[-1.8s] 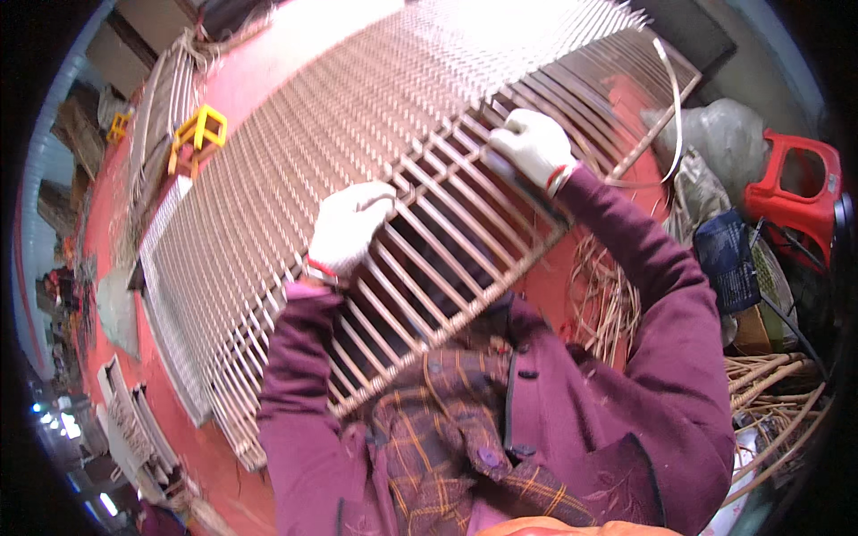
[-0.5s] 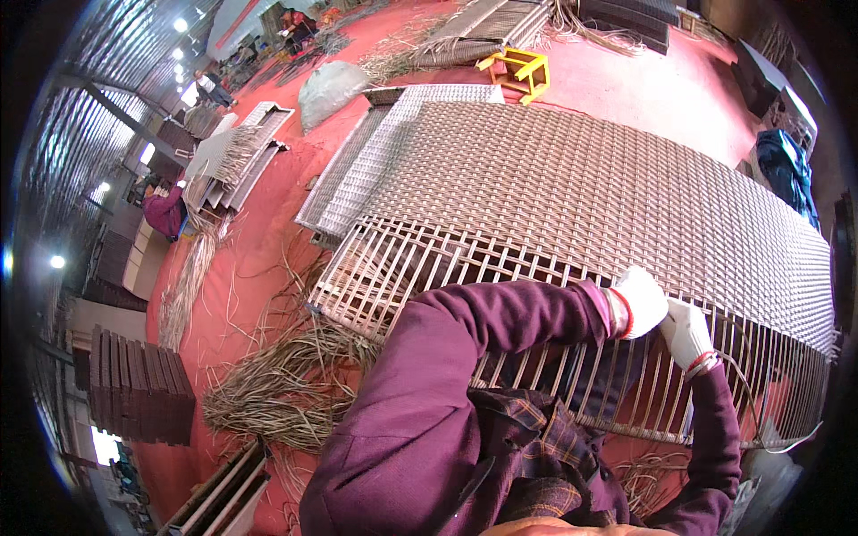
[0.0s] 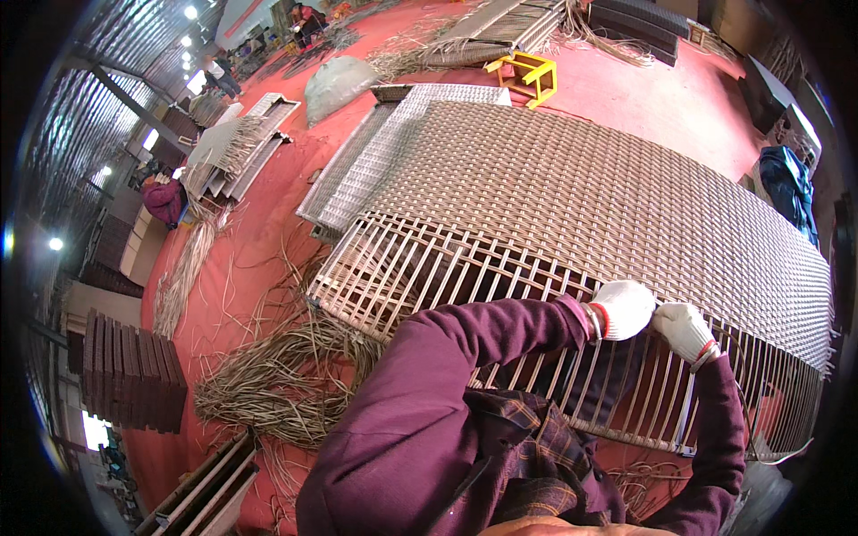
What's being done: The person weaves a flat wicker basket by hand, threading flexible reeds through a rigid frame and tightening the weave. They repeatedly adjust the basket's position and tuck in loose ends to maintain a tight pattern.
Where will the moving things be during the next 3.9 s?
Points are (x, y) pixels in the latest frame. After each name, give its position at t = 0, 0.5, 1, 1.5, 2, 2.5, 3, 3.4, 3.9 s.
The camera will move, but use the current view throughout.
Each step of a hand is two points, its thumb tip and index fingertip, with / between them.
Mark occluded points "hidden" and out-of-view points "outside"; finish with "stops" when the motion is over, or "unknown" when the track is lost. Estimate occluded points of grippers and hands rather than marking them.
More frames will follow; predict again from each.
woven wicker panel with frame: (583, 248) (583, 239) (617, 263) (639, 259) (637, 256) (653, 265) (657, 267) (662, 264) (589, 242)
long tan weaving strip: (597, 301) (586, 292) (598, 298) (641, 308) (644, 333) (654, 337) (658, 342) (574, 293) (574, 293)
long tan weaving strip: (576, 281) (576, 281) (576, 281) (576, 281) (576, 281) (699, 310) (696, 316) (692, 309) (632, 304)
left hand: (644, 316)/(636, 315) (683, 324)/(682, 321) (664, 327)/(659, 324) (655, 293)/(659, 284) (648, 314)/(654, 308) (683, 338)/(676, 327) (740, 354)/(736, 343) (703, 318)/(698, 315) (684, 352)/(681, 347)
right hand: (655, 322)/(655, 324) (702, 320)/(698, 334) (671, 331)/(667, 320) (689, 325)/(691, 331) (765, 363)/(763, 372) (686, 387)/(692, 386) (672, 387)/(679, 383) (708, 363)/(711, 356) (700, 363)/(701, 360)

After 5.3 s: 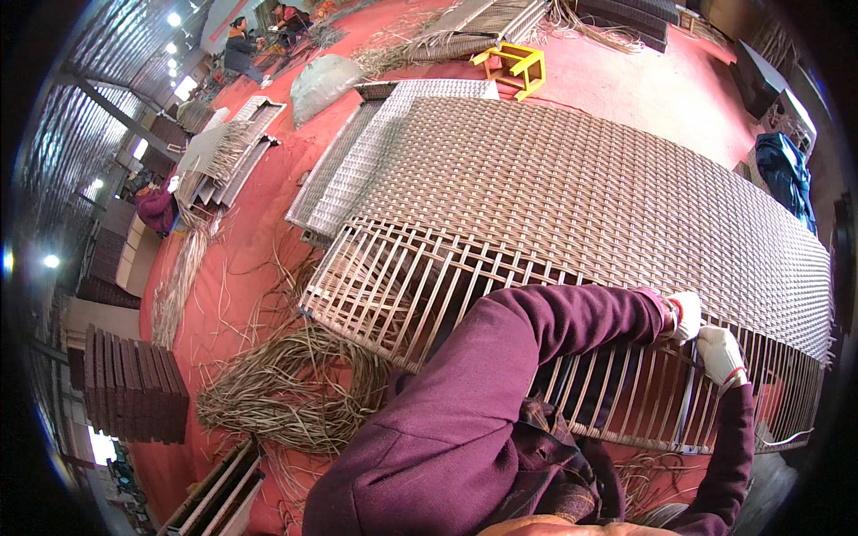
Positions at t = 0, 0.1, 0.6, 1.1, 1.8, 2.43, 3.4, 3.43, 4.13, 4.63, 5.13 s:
woven wicker panel with frame: (576, 230) (577, 231) (583, 233) (581, 232) (618, 262) (642, 272) (625, 267) (615, 260) (547, 241) (521, 230) (535, 219)
long tan weaving strip: (563, 279) (563, 279) (571, 302) (542, 286) stops
long tan weaving strip: (630, 291) (631, 291) (584, 286) (582, 289) (602, 302) (635, 311) (608, 301) (603, 299) (536, 276) (510, 268) (523, 262)
left hand: (681, 340)/(681, 332) (685, 337)/(682, 332) (650, 343)/(652, 332) (633, 459)/(640, 450) (638, 455)/(641, 453) (631, 448)/(646, 451) (632, 453)/(649, 451) (636, 453)/(651, 449) (356, 223)/(356, 220) (352, 245)/(355, 239) (360, 214)/(367, 211)
right hand: (701, 343)/(700, 343) (703, 342)/(703, 343) (733, 363)/(735, 364) (690, 348)/(692, 358) (806, 380)/(812, 366) (722, 323)/(721, 319) (765, 359)/(763, 352) (762, 352)/(763, 342) (720, 332)/(722, 327) (736, 316)/(739, 317) (742, 316)/(750, 308)

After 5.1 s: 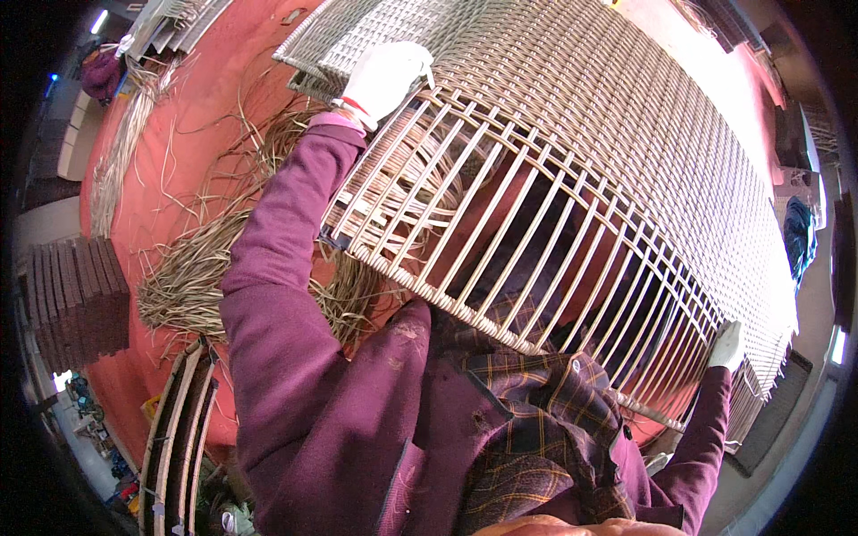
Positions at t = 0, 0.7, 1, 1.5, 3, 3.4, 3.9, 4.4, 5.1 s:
woven wicker panel with frame: (623, 154) (621, 155) (619, 154) (615, 148) (603, 129) (604, 132) (621, 151) (630, 166) (654, 219)
long tan weaving strip: (590, 208) (590, 208) (590, 208) (546, 178) (563, 211) (558, 218) (544, 231) (555, 236) (583, 240)
long tan weaving strip: (599, 194) (590, 197) (592, 197) (537, 154) (515, 139) (595, 229) stops
left hand: (414, 65)/(422, 64) (422, 40)/(403, 49) (404, 64)/(409, 62) (386, 69)/(388, 68) (393, 82)/(398, 74) (410, 92)/(412, 92) (415, 78)/(408, 110) (428, 83)/(422, 82) (454, 105)/(457, 97)
right hand: (730, 323)/(736, 320) (732, 326)/(733, 324) (738, 330)/(742, 324) (565, 166)/(561, 146) (551, 117)/(539, 134) (531, 143)/(530, 168) (527, 151)/(542, 175) (544, 143)/(547, 168) (572, 166)/(555, 140)

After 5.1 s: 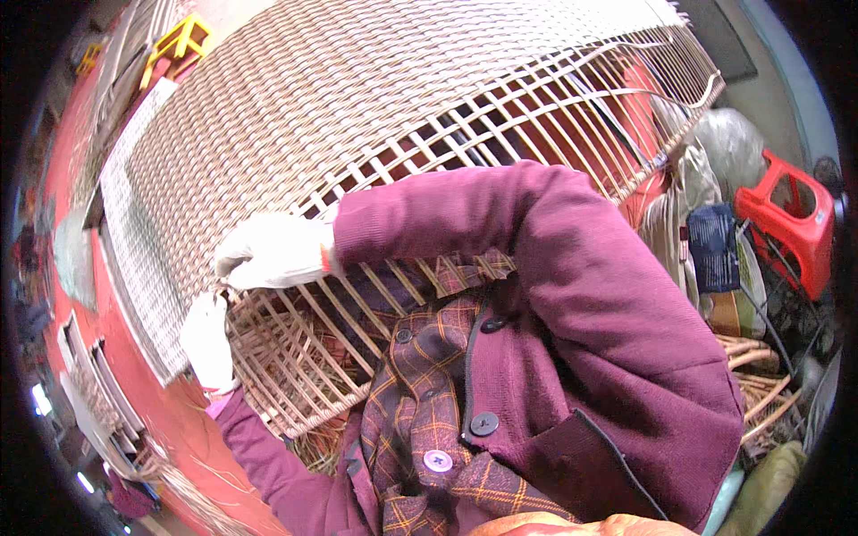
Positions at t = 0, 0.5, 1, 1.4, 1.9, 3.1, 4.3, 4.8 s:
woven wicker panel with frame: (369, 127) (390, 105) (366, 127) (376, 131) (375, 127) (372, 123) (400, 106) (405, 95)
long tan weaving strip: (395, 181) (444, 159) (401, 177) (403, 179) (403, 178) (408, 175) (457, 151) (469, 139)
long tan weaving strip: (389, 161) (389, 161) (389, 161) (389, 161) (389, 161) (392, 165) (417, 155) (435, 139)
left hand: (213, 308)/(210, 297) (212, 300)/(218, 311) (237, 286)/(240, 284) (242, 284)/(248, 290) (246, 288)/(247, 284) (285, 234)/(270, 217) (361, 214)/(354, 207) (361, 204)/(356, 202)
right hand: (244, 282)/(229, 275) (592, 50)/(585, 58) (588, 35)/(581, 28) (620, 15)/(611, 13) (612, 38)/(601, 30) (579, 37)/(582, 35) (597, 30)/(596, 31) (597, 34)/(594, 32)

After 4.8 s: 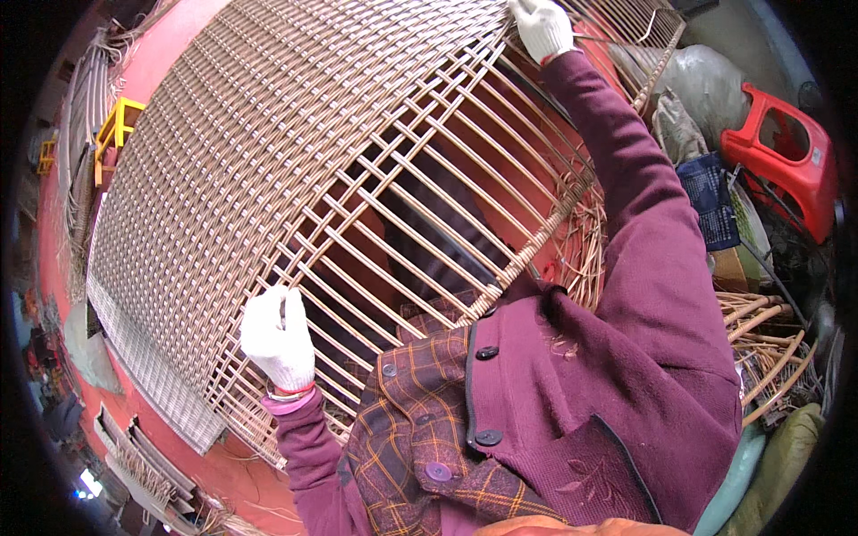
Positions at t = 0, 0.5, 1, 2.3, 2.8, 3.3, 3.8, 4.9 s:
woven wicker panel with frame: (295, 167) (302, 157) (288, 185) (280, 207) (264, 228) (239, 247) (225, 277) (210, 342)
long tan weaving strip: (369, 201) (380, 188) (366, 198) (316, 240) (276, 279) (255, 305) (246, 327) hidden
long tan weaving strip: (355, 185) (363, 172) (352, 183) (309, 220) (309, 220) (251, 291) (238, 323) hidden
left hand: (291, 291)/(285, 292) (291, 290)/(285, 291) (318, 244)/(308, 238) (304, 274)/(298, 268) (257, 295)/(253, 294) (221, 352)/(218, 346) (241, 398)/(238, 392) (225, 395)/(230, 383)
right hand: (512, 2)/(510, 1) (502, 20)/(501, 17) (508, 25)/(515, 26) (371, 151)/(372, 139) (298, 233)/(295, 229) (297, 256)/(288, 258) (318, 441)/(305, 436) (366, 470)/(352, 459)

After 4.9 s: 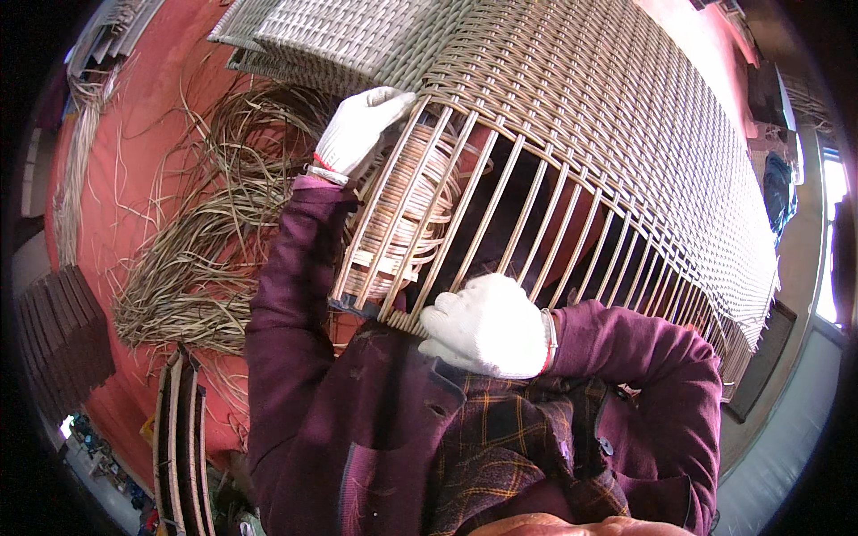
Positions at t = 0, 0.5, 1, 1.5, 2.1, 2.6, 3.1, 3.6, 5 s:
woven wicker panel with frame: (610, 147) (604, 144) (593, 141) (586, 140) (586, 135) (589, 143) (579, 132) (582, 125) (542, 91)
looped tan reed strip: hidden hidden hidden (378, 190) (376, 186) (380, 168) (380, 187) (369, 175) (336, 90)
left hand: (408, 94)/(417, 100) (428, 109)/(441, 115) (442, 124)/(454, 129) (425, 119)/(425, 128) (411, 109)/(420, 104) (402, 103)/(414, 99) (441, 125)/(458, 126) (399, 114)/(388, 114) (391, 110)/(398, 126)
right hand: (427, 354)/(439, 330) (426, 354)/(444, 332) (445, 351)/(446, 332) (437, 355)/(452, 333) (454, 295)/(440, 271) (460, 266)/(446, 242) (445, 137)/(437, 119) (456, 104)/(444, 86) (388, 87)/(402, 100)

